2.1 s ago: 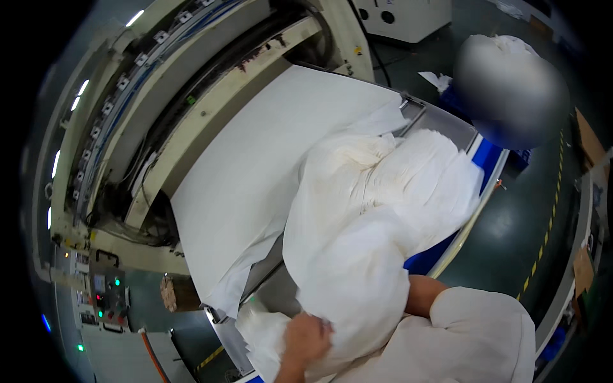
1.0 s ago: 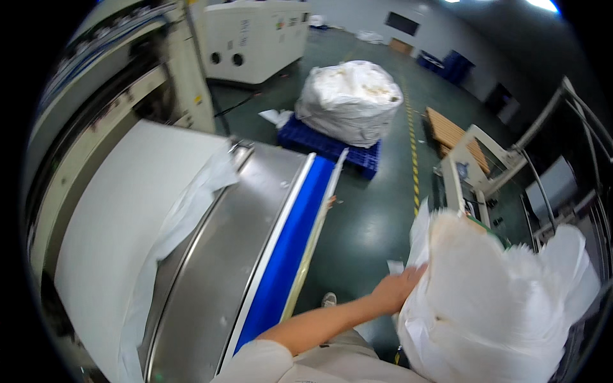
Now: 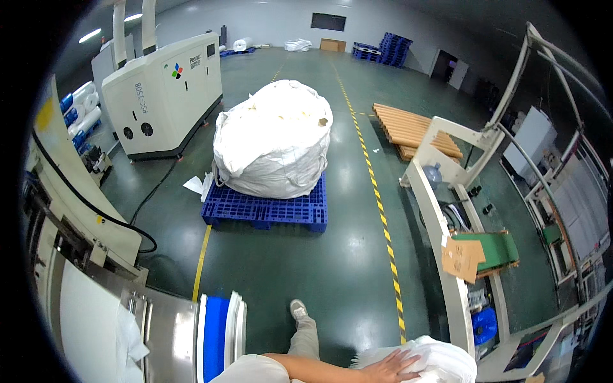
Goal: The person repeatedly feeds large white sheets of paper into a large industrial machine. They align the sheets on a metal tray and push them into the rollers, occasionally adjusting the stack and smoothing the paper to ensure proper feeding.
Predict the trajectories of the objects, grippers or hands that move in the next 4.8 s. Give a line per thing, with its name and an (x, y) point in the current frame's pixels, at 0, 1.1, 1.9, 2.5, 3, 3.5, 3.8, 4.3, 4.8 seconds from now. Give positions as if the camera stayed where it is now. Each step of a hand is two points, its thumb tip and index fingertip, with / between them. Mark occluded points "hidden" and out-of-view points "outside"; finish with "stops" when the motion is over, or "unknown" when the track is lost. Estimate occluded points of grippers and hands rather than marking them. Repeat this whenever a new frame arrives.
large crumpled bundle of white paper: (429, 362) (277, 96) (277, 96) (277, 96) hidden hidden hidden hidden hidden
left hand: outside/(417, 371) (278, 320)/(271, 321) (306, 316)/(300, 320) outside outside outside unknown
right hand: (414, 327)/(408, 327) (347, 261)/(347, 263) (285, 232)/(286, 233) (312, 353)/(310, 351) outside outside outside unknown

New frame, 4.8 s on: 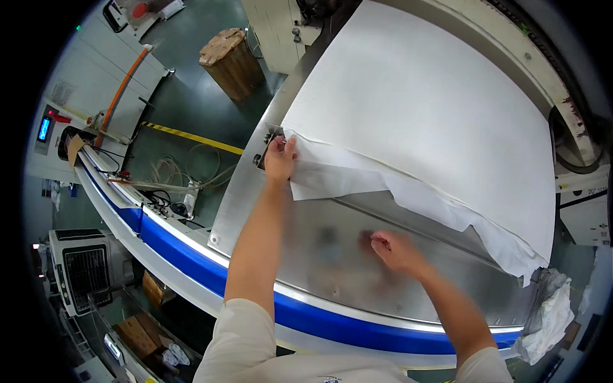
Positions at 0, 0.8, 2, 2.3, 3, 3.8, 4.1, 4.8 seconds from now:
ragged strip of white paper: (407, 191) (359, 186) (359, 184) (362, 187) (389, 208) (447, 243) (428, 232) (421, 262)
long metal guide bar: (393, 217) (393, 217) (374, 229) (375, 240) (408, 191) stops
left hand: (291, 139)/(286, 143) (287, 154)/(280, 153) (297, 146)/(296, 132) (294, 156)/(292, 143) (274, 160)/(282, 144) (252, 132)/(255, 127) (225, 132)/(221, 131) (258, 270)/(257, 258)
right hand: (375, 244)/(374, 241) (315, 126)/(319, 128) (318, 121)/(321, 122) (319, 121)/(322, 122) (411, 182)/(413, 190) (536, 260)/(535, 263) (532, 257)/(531, 254) (506, 317)/(510, 310)

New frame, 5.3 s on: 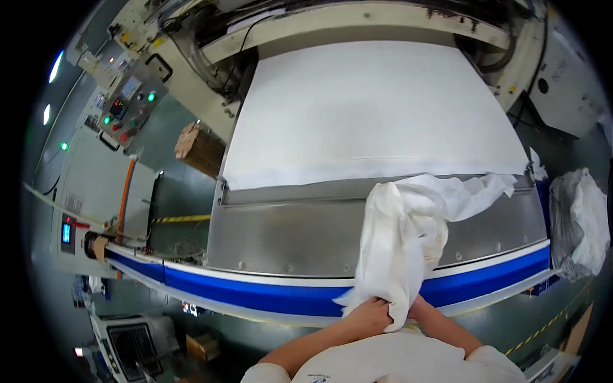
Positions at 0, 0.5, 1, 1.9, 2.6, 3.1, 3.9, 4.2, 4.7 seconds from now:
ragged strip of white paper: (402, 235) (331, 281) (611, 193) hidden hidden hidden hidden hidden hidden
long metal guide bar: (350, 191) (350, 191) (350, 191) (350, 191) (272, 190) (270, 192) (270, 188) (269, 188) (277, 191)
left hand: (384, 329)/(386, 322) (250, 350)/(272, 327) (304, 279)/(311, 269) (275, 231)/(270, 225) (228, 191)/(223, 177) (228, 194)/(226, 183) (232, 189)/(222, 176) (232, 189)/(222, 176) (239, 184)/(234, 171)
right hand: (381, 285)/(371, 280) (318, 254)/(308, 248) unknown

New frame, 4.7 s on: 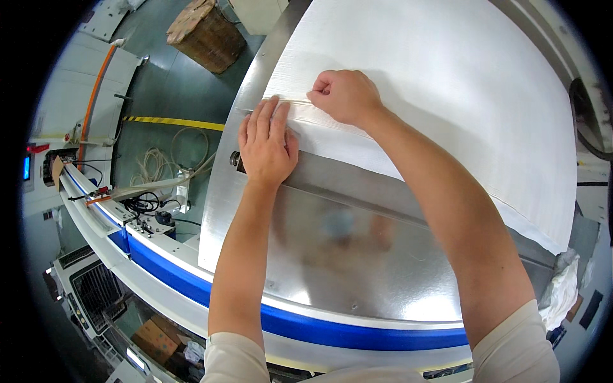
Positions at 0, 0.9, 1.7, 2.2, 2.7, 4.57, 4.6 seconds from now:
long stack of folded white paper: (369, 144) (375, 159) (381, 177) (520, 222) (550, 240) (491, 361) (493, 359)
long metal guide bar: (383, 193) (384, 203) (380, 215) (473, 211) stops
left hand: (287, 130)/(285, 102) (289, 138)/(280, 108) (283, 154)/(278, 135) (266, 147)/(277, 117) (240, 109)/(237, 109) (182, 290)/(177, 285) (180, 288)/(174, 284)
right hand: (316, 95)/(319, 94) (317, 95)/(321, 95) (312, 94)/(318, 95) (491, 184)/(486, 198) (550, 231)/(548, 235) (517, 334)/(518, 334) (516, 335)/(517, 334)

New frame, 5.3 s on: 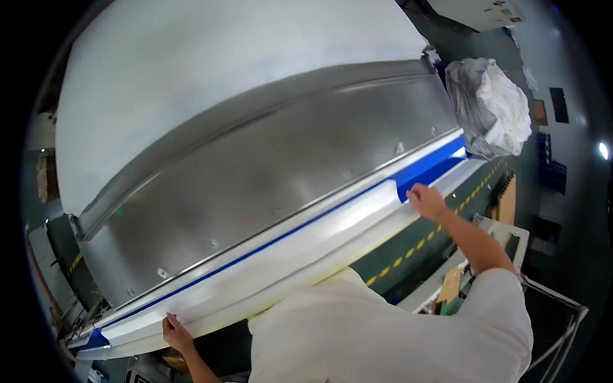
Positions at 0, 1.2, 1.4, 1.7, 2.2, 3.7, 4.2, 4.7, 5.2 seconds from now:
left hand: (171, 314)/(176, 317) (178, 305)/(179, 309) (178, 306)/(179, 309) (178, 305)/(179, 307) (178, 300)/(179, 302) (172, 294)/(172, 292) stops
right hand: (409, 193)/(415, 197) (393, 200)/(395, 201) (393, 201)/(394, 200) (393, 199)/(395, 200) (390, 195)/(393, 187) (397, 173)/(399, 175) stops

